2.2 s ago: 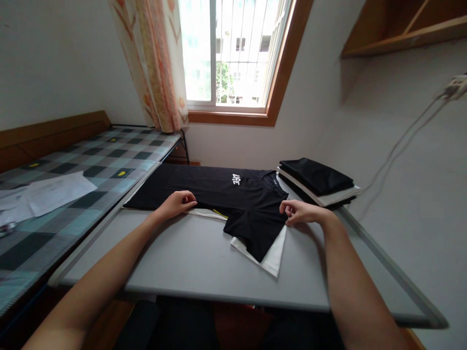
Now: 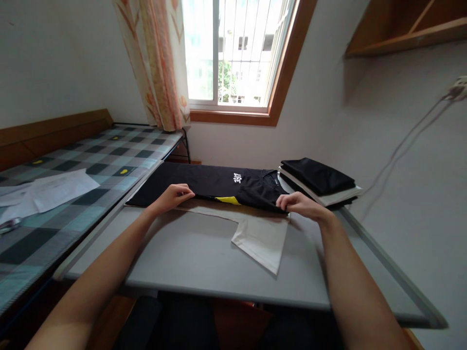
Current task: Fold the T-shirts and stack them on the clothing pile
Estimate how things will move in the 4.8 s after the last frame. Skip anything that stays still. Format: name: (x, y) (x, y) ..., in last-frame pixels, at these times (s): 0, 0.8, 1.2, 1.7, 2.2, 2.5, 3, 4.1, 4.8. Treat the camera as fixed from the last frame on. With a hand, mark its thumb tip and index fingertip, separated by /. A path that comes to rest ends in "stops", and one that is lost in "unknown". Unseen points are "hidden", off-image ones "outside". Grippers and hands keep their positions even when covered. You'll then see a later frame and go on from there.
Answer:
left hand: (195, 196)/(193, 200) (202, 202)/(202, 202) (202, 207)/(200, 208) (202, 199)/(198, 200) (203, 207)/(199, 209) (201, 207)/(201, 208) (203, 211)/(203, 214) stops
right hand: (280, 210)/(284, 212) (274, 204)/(281, 202) (271, 199)/(272, 198) (276, 201)/(282, 201) (278, 194)/(281, 192) (284, 186)/(284, 186) (274, 202)/(265, 191) (279, 201)/(272, 206) (246, 212)/(246, 210)

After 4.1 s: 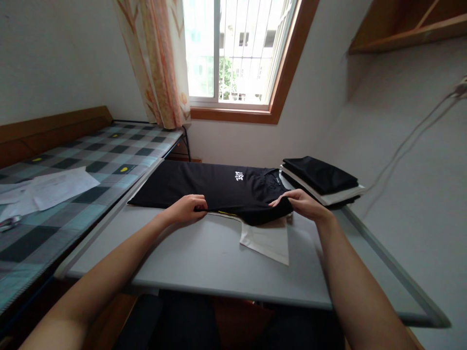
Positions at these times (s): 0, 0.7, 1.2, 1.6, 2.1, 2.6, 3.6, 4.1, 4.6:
black T-shirt with white lettering: (217, 189) (217, 188) (218, 187) (218, 188) (218, 185) (219, 187) (218, 178) (218, 188) (218, 192)
left hand: (205, 212)/(205, 214) (206, 211)/(206, 213) (206, 208)/(205, 210) (203, 209)/(206, 213) (184, 203)/(189, 205) unknown
right hand: (281, 200)/(274, 205) (248, 211)/(247, 208) (251, 215)/(242, 215) (255, 223)/(245, 225) (254, 210)/(249, 213) (255, 215)/(250, 215) (255, 199)/(252, 198) (253, 214)/(248, 213) (256, 228)/(250, 227)

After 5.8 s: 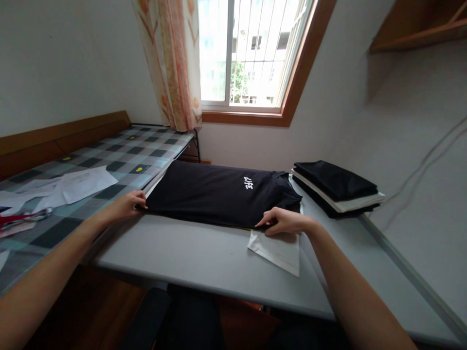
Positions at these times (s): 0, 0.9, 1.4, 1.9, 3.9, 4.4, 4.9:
left hand: (143, 211)/(144, 212) (174, 214)/(174, 216) (158, 196)/(159, 195) unknown
right hand: (266, 235)/(256, 230) (247, 227)/(252, 226) stops

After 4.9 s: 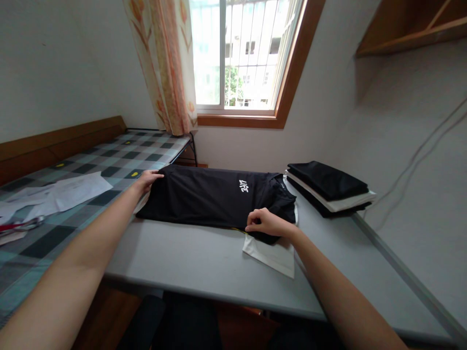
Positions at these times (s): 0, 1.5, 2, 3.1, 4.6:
black T-shirt with white lettering: (220, 197) (220, 198) (220, 197) (221, 196) (221, 188)
left hand: (167, 177)/(165, 173) (160, 191)/(161, 178) (160, 192)/(160, 182) (152, 206)/(154, 198) (136, 197)/(139, 194)
right hand: (245, 230)/(250, 231) (276, 201)/(276, 202) (279, 199)/(278, 201) (269, 201)/(268, 200) (253, 201)/(246, 201)

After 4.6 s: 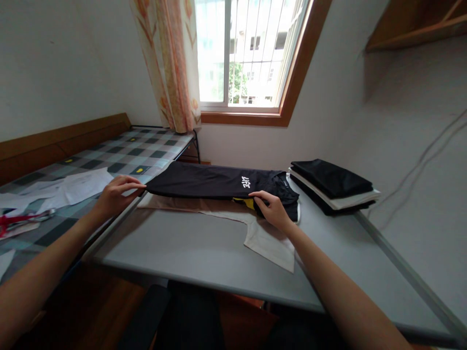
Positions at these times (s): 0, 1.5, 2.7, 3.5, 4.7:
left hand: (142, 191)/(146, 189) (142, 193)/(144, 197) (146, 187)/(139, 191) (152, 210)/(158, 208) (227, 207)/(233, 206)
right hand: (256, 198)/(249, 197) (257, 201)/(252, 203) (252, 213)/(248, 214) (245, 217)/(243, 217) (252, 219)/(250, 209)

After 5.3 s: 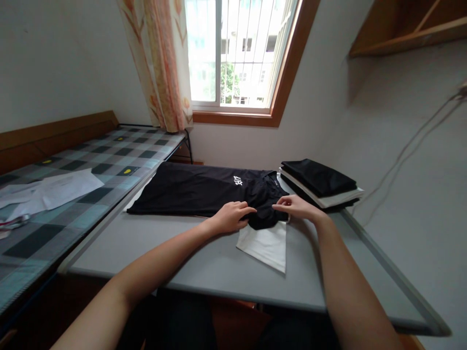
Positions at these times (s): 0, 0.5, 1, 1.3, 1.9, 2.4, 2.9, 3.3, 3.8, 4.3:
left hand: (248, 219)/(257, 213) (249, 216)/(257, 214) (251, 218)/(251, 198) (245, 214)/(251, 203) (247, 223)/(246, 223) (238, 199)/(232, 191) (236, 206)/(236, 196) (242, 214)/(243, 212) (238, 218)/(242, 217) (236, 212)/(247, 210)
right hand: (271, 207)/(279, 211) (279, 197)/(283, 202) (271, 208)/(268, 201) (276, 197)/(276, 196) (275, 215)/(267, 205) (268, 200)/(270, 199) (270, 193)/(274, 196) (283, 195)/(293, 207) (277, 211)/(286, 212) (289, 191)/(291, 199)

